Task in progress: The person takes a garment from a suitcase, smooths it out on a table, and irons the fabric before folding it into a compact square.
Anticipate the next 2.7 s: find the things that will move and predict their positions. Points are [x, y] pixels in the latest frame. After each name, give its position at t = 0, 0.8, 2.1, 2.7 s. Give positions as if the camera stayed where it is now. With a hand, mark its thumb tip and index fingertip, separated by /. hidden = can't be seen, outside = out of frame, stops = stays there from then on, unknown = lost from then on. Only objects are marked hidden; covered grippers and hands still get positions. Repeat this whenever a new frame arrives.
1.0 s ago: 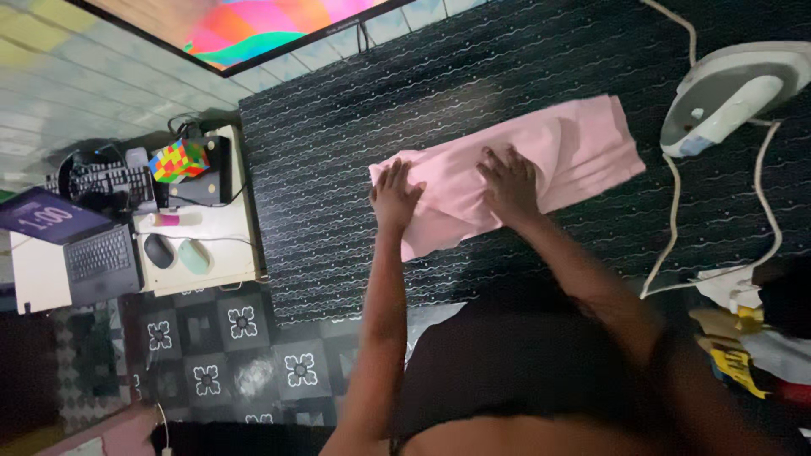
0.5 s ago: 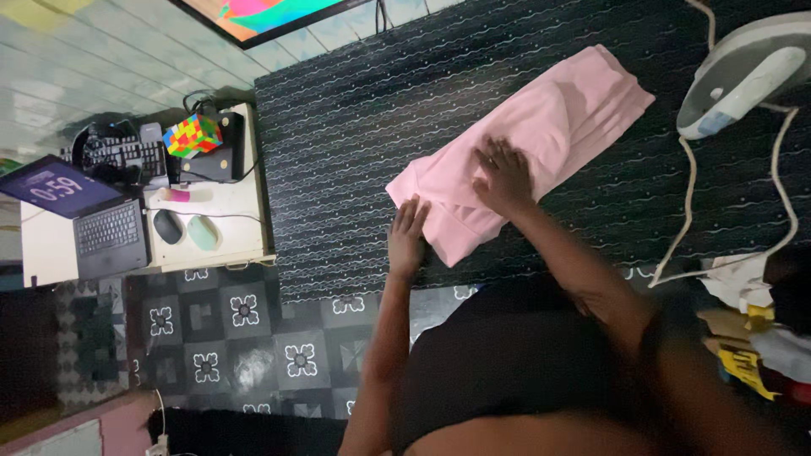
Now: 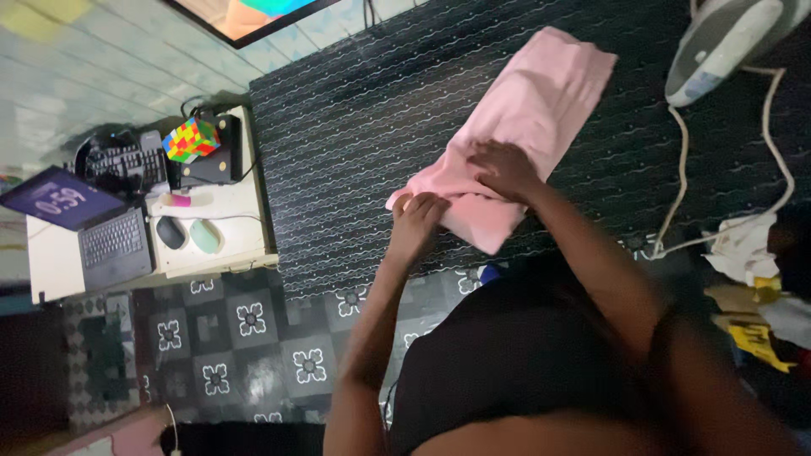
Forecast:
pink garment: [513, 137] [522, 156] [640, 289] outside
left hand: [437, 218]/[447, 203] [536, 100]/[530, 82] [640, 246]/[635, 230] outside
right hand: [478, 176]/[471, 154] [581, 159]/[549, 168] [678, 334]/[676, 319] outside

